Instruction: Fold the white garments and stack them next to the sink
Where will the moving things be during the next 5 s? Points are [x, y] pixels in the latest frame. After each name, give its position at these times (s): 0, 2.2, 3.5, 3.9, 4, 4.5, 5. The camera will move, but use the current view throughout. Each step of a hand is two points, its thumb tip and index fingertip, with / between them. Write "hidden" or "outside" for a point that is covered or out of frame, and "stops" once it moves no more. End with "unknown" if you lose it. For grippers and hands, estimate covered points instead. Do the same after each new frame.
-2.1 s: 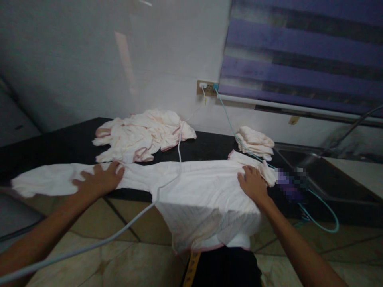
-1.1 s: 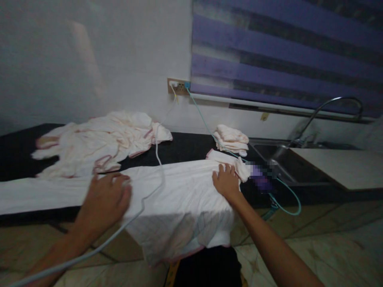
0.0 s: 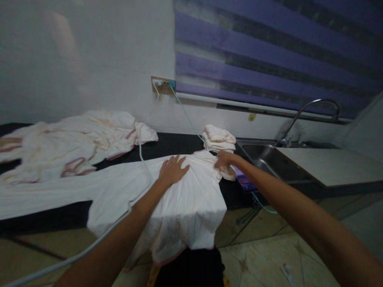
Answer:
white long-sleeved garment with pink trim: [165, 199] [163, 193] [171, 200] [172, 198] [173, 198] [170, 195] [170, 196]
left hand: [189, 166]/[184, 158] [224, 167]/[211, 157] unknown
right hand: [211, 155]/[213, 152] [277, 159]/[280, 153] [201, 167]/[204, 159] [205, 169]/[208, 161] [205, 169]/[208, 161] [209, 165]/[211, 157] [266, 173]/[261, 169]

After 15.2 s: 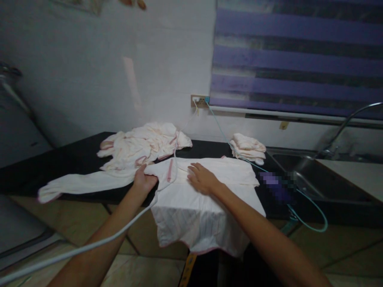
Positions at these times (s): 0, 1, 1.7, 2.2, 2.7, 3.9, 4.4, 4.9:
right hand: [188, 176]/[188, 168] [170, 180]/[172, 170] [169, 179]/[171, 169] [170, 178]/[172, 169] [188, 157]/[185, 152] [227, 147]/[231, 146] [238, 152]/[242, 152] [242, 165]/[246, 161]

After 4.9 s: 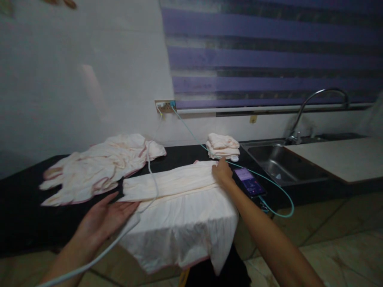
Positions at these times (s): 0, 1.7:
right hand: [216, 166]/[220, 161] [201, 172]/[204, 165]

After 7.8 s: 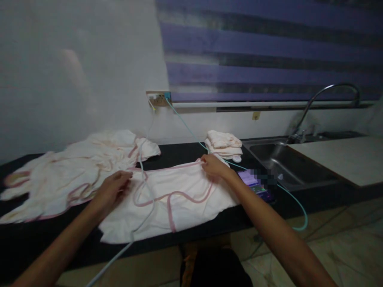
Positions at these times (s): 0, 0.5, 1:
right hand: [201, 168]/[202, 166] [205, 201]/[193, 185] [193, 169]/[193, 173]

